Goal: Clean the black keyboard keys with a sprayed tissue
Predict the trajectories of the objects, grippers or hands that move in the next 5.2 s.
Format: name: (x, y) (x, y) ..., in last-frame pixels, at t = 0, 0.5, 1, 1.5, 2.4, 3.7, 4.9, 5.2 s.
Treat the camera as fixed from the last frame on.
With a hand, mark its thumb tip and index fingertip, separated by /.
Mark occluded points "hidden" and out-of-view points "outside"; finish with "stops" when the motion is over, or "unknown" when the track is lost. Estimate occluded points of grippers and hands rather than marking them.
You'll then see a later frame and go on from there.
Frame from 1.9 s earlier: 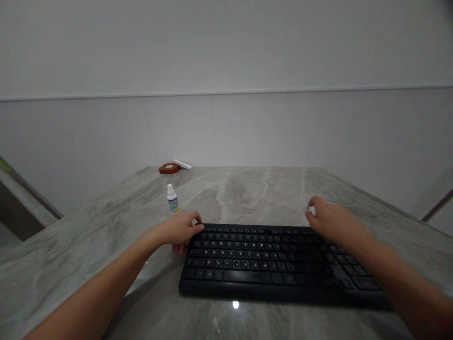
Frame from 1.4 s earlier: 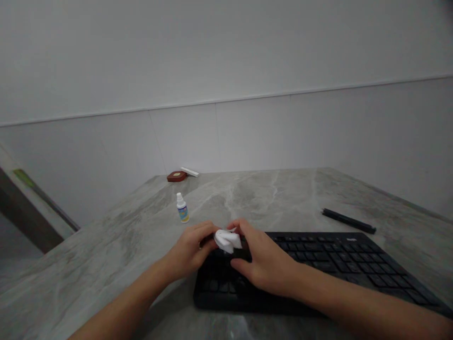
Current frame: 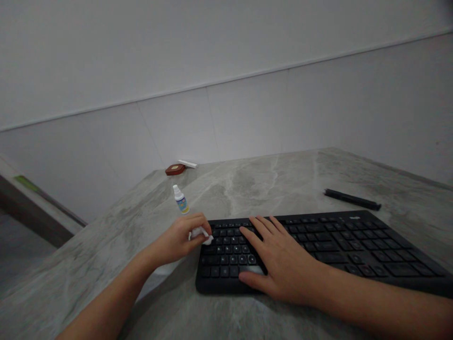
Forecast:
left hand: (209, 234)/(211, 239) (207, 234)/(208, 241) (204, 235)/(205, 241) (207, 236)/(208, 242) (205, 235)/(208, 239) (200, 231)/(203, 234) (210, 234)/(212, 237) (207, 234)/(209, 237)

